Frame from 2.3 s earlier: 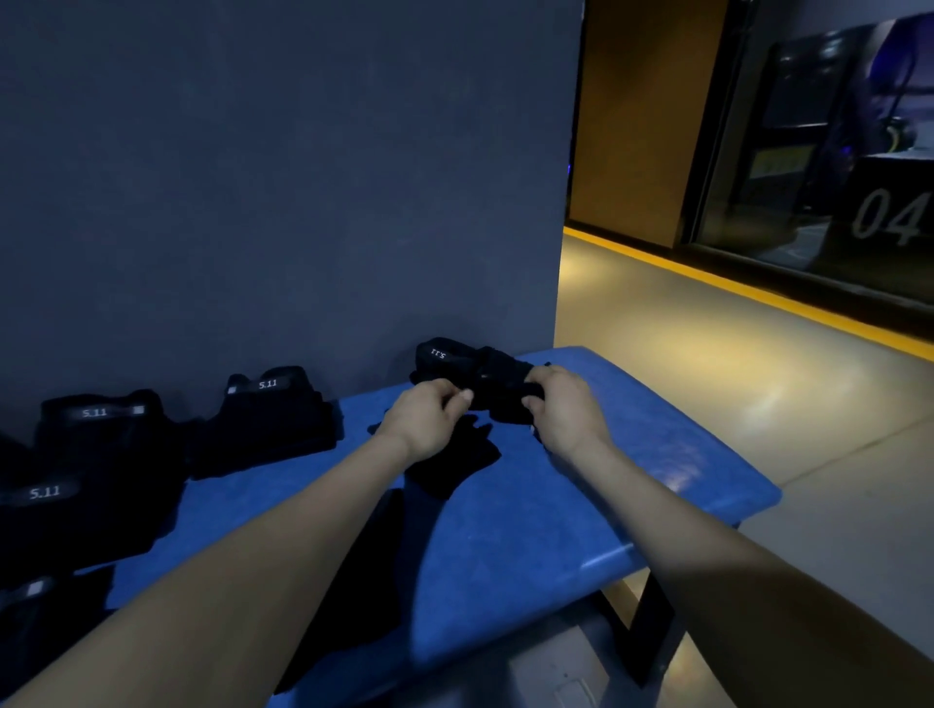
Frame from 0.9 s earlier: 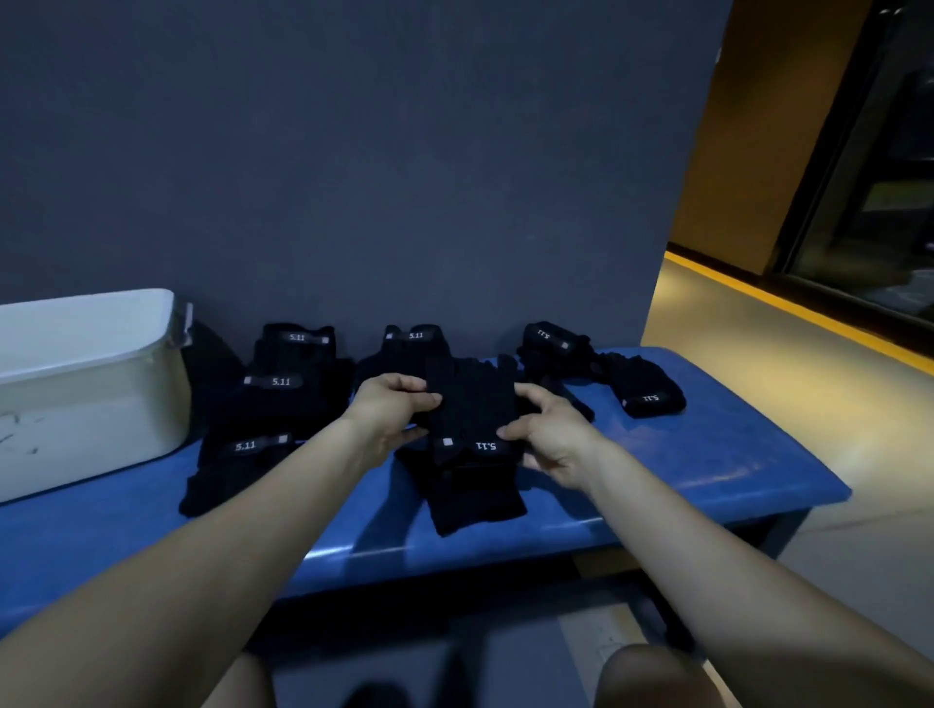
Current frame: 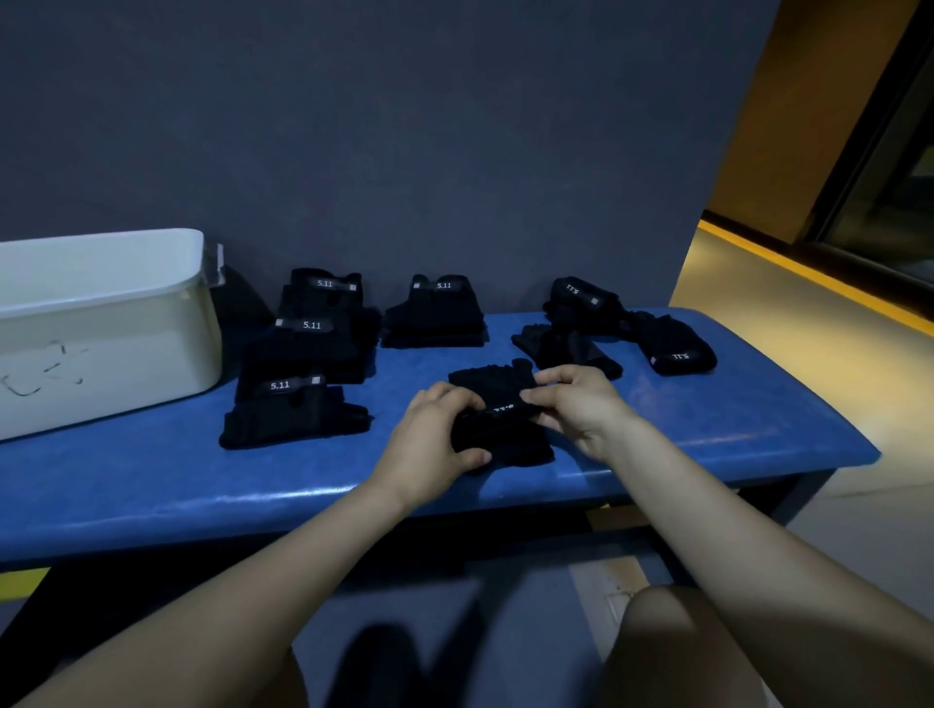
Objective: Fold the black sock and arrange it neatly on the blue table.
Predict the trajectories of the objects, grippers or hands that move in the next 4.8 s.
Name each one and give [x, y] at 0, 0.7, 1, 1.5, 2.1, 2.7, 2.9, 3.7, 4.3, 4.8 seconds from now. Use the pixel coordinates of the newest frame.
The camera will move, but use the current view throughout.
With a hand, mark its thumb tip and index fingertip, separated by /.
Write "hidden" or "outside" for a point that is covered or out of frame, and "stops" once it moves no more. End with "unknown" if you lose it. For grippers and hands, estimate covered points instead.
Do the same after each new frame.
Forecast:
black 5.11 fingerless glove: [493, 394] [499, 411] [498, 412] [501, 405] [515, 395] [518, 399] [522, 398] [525, 399] [521, 401] [460, 375]
black 5.11 fingerless glove: [508, 442] [500, 455] [501, 458] [509, 442] [512, 419] [515, 421] [519, 420] [527, 418] [521, 417] [461, 395]
left hand: [491, 448]/[483, 399] [486, 462]/[492, 424] [498, 488]/[501, 416] [483, 430]/[491, 418] [488, 385]/[480, 379] [497, 398]/[465, 388] [493, 408]/[466, 400] [502, 420]/[513, 380] [502, 414]/[512, 393] [426, 382]/[452, 367]
right hand: [520, 398]/[527, 380] [527, 422]/[544, 400] [546, 440]/[510, 420] [523, 462]/[509, 416] [542, 392]/[556, 408] [545, 381]/[560, 396] [553, 377]/[568, 384] [564, 419]/[575, 426] [542, 417]/[537, 384] [484, 394]/[478, 360]

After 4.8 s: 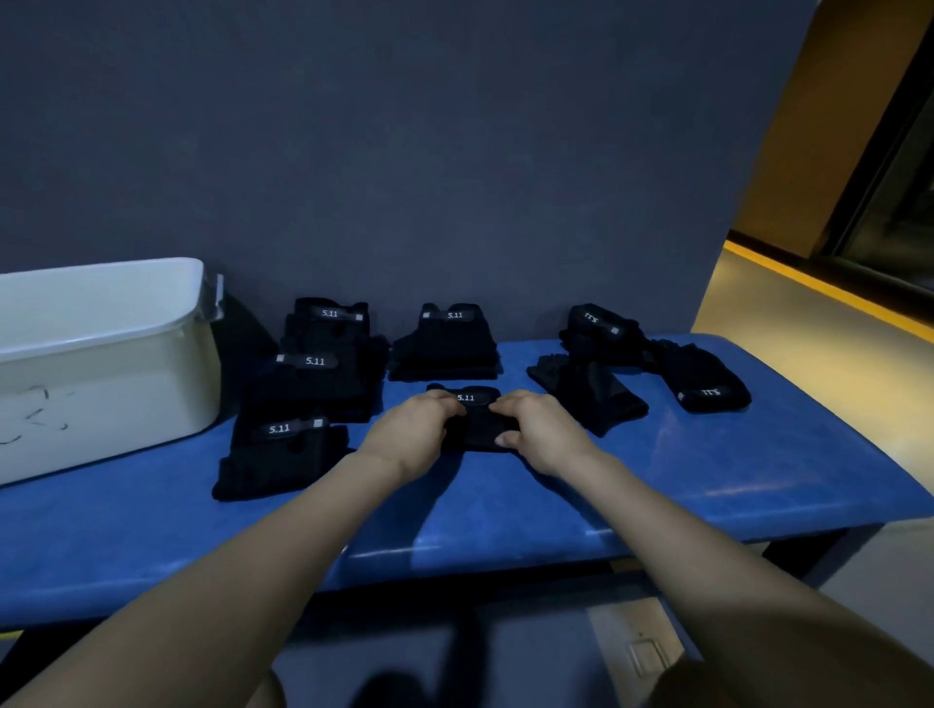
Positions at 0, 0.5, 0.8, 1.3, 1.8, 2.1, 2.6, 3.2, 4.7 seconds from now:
black 5.11 fingerless glove: [473, 416] [455, 399] [441, 401] stops
black 5.11 fingerless glove: [473, 432] [455, 414] hidden hidden hidden hidden hidden hidden hidden
black 5.11 fingerless glove: [588, 391] [588, 391] [588, 391] [602, 392] [631, 432] [642, 466] [615, 465] [627, 464] [632, 479]
black 5.11 fingerless glove: [700, 377] [700, 377] [700, 377] [700, 377] [700, 377] [700, 377] [700, 377] [700, 377] [740, 361]
left hand: [436, 423]/[464, 405] [415, 410]/[445, 389] [499, 376]/[511, 357] [573, 411]/[584, 390] [596, 415]/[582, 409] [604, 443]/[583, 418] [556, 454]/[544, 438] [615, 469]/[596, 436] [722, 351]/[724, 335]
right hand: [499, 435]/[491, 396] [476, 413]/[469, 378] [549, 385]/[539, 362] [641, 415]/[616, 402] [644, 433]/[631, 430] [652, 480]/[637, 477] [623, 475]/[610, 460] [623, 468]/[617, 429] [796, 311]/[777, 332]

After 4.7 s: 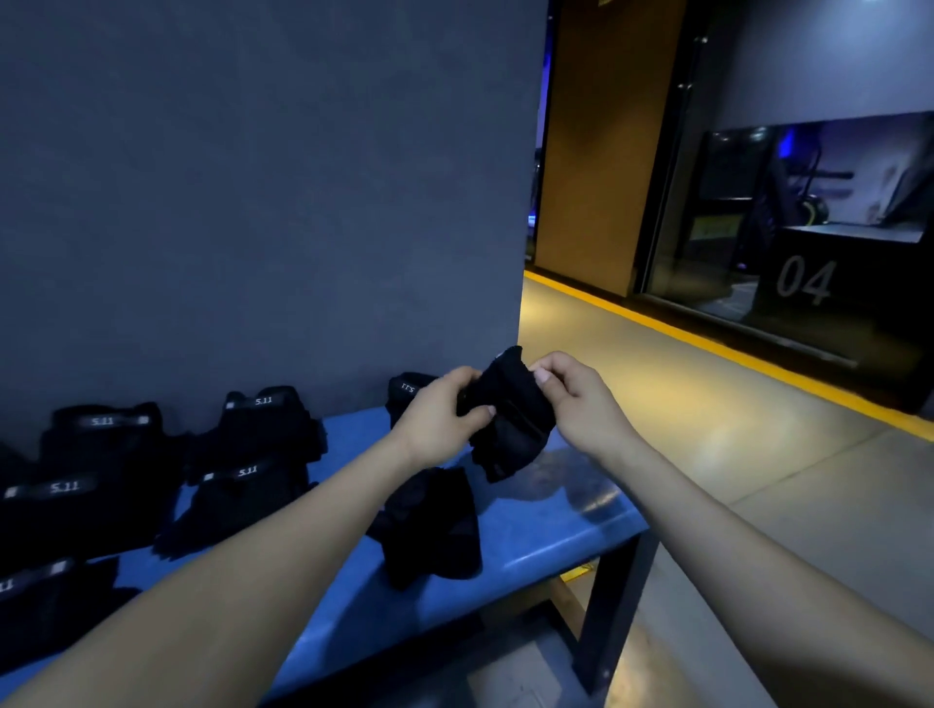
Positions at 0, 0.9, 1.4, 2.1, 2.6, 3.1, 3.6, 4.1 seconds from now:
black 5.11 fingerless glove: [430, 526] [430, 526] [430, 526] [430, 526] [430, 526] [427, 545] [424, 565] [421, 544]
black 5.11 fingerless glove: [508, 412] [437, 427] [425, 451] [428, 499] [429, 520] [430, 520] [427, 529] [426, 520]
left hand: [492, 405]/[493, 391] [402, 413]/[403, 404] [400, 436]/[406, 435] [414, 502]/[398, 511] [419, 538]/[385, 526] [408, 535]/[417, 503] [403, 622]/[412, 520] [400, 553]/[405, 519]
right hand: [534, 365]/[522, 385] [460, 404]/[463, 392] [477, 458]/[452, 450] [456, 499]/[463, 485] [461, 523]/[483, 509] [455, 536]/[441, 505] [468, 594]/[437, 526] [455, 536]/[445, 524]

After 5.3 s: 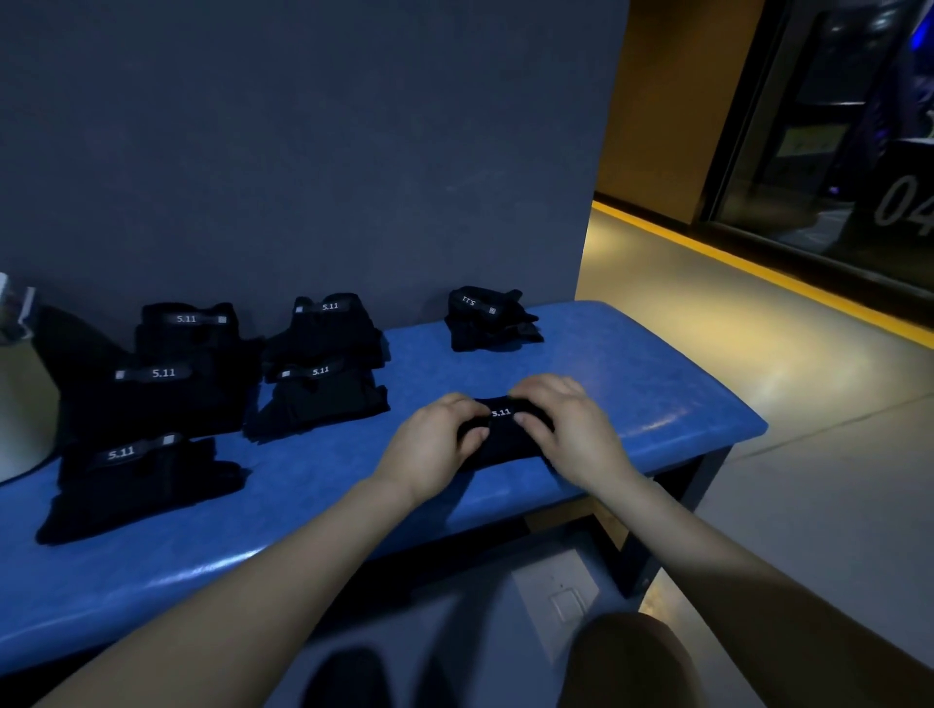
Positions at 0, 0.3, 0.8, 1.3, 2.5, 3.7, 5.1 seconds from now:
black 5.11 fingerless glove: [501, 442] [500, 452] [494, 446] [465, 454] [313, 386] [318, 388] hidden
black 5.11 fingerless glove: [501, 429] [499, 436] [493, 430] [466, 438] [323, 375] [323, 376] [313, 374]
left hand: [485, 420]/[490, 400] [486, 438]/[488, 417] [459, 418]/[449, 406] [436, 432]/[412, 449] [283, 343]/[292, 318] [293, 362]/[307, 332] [458, 324]/[457, 289]
right hand: [518, 409]/[511, 389] [523, 442]/[509, 418] [519, 424]/[538, 421] [480, 440]/[510, 433] [341, 370]/[358, 361] [331, 336]/[325, 318] [492, 322]/[501, 288]

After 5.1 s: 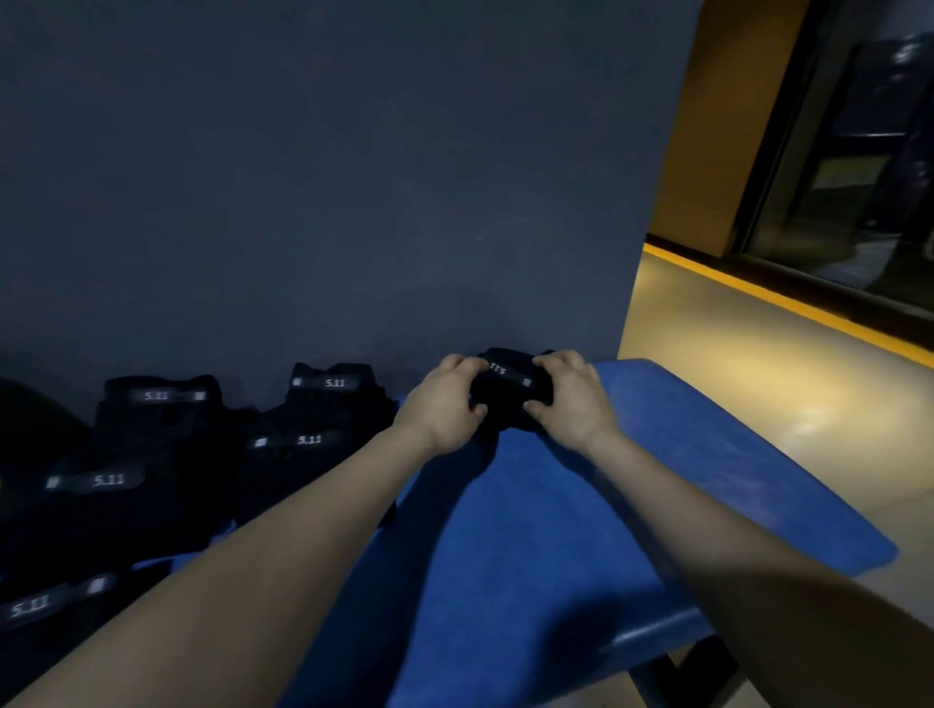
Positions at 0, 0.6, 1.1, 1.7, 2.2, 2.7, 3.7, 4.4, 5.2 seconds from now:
black 5.11 fingerless glove: [509, 381] [524, 387] [537, 405] [571, 510] [538, 499] [545, 533] [529, 544] stops
black 5.11 fingerless glove: [509, 418] [509, 418] [509, 418] [509, 418] [509, 418] [509, 418] [541, 417] [556, 377] [556, 365]
left hand: [486, 402]/[484, 356] [496, 388]/[495, 342] [516, 356]/[518, 349] [549, 439]/[519, 421] [494, 461]/[503, 457] [492, 507]/[456, 494] [500, 433]/[509, 412] [534, 380]/[525, 356] [506, 351]/[541, 352]
right hand: [527, 397]/[536, 353] [548, 367]/[543, 358] [569, 341]/[547, 349] [555, 437]/[568, 439] [581, 490]/[578, 518] [590, 463]/[594, 438] [580, 435]/[565, 417] [577, 362]/[552, 356] [576, 374]/[567, 390]

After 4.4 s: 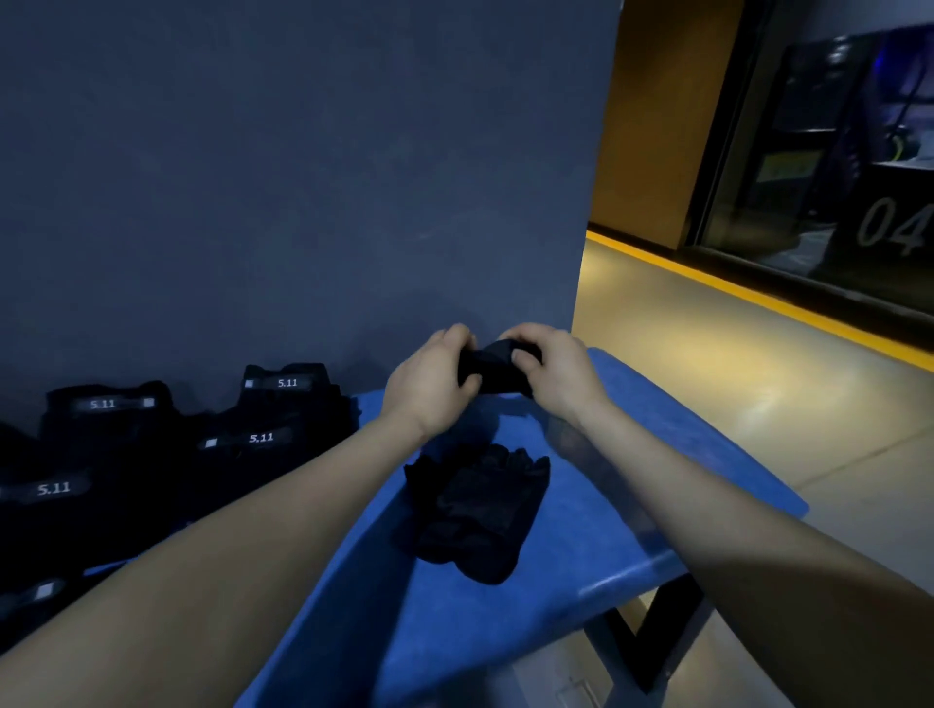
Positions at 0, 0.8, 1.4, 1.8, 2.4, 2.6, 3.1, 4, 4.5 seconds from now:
black 5.11 fingerless glove: [479, 509] [479, 509] [479, 509] [479, 509] [479, 509] [479, 509] [478, 541] [477, 543] [492, 570]
black 5.11 fingerless glove: [499, 366] [487, 355] [484, 433] [481, 487] [473, 501] [474, 502] [472, 503] [472, 506] [486, 538]
left hand: [478, 370]/[470, 347] [441, 342]/[472, 341] [448, 418]/[446, 409] [454, 468]/[432, 477] [441, 504]/[427, 497] [444, 525]/[415, 507] [442, 553]/[460, 507] [435, 551]/[451, 514] [449, 580]/[480, 552]
right hand: [518, 351]/[495, 347] [507, 360]/[501, 376] [530, 437]/[535, 426] [509, 471]/[516, 459] [504, 504]/[520, 485] [501, 516]/[512, 502] [484, 544]/[482, 503] [475, 574]/[484, 534] [527, 594]/[508, 550]

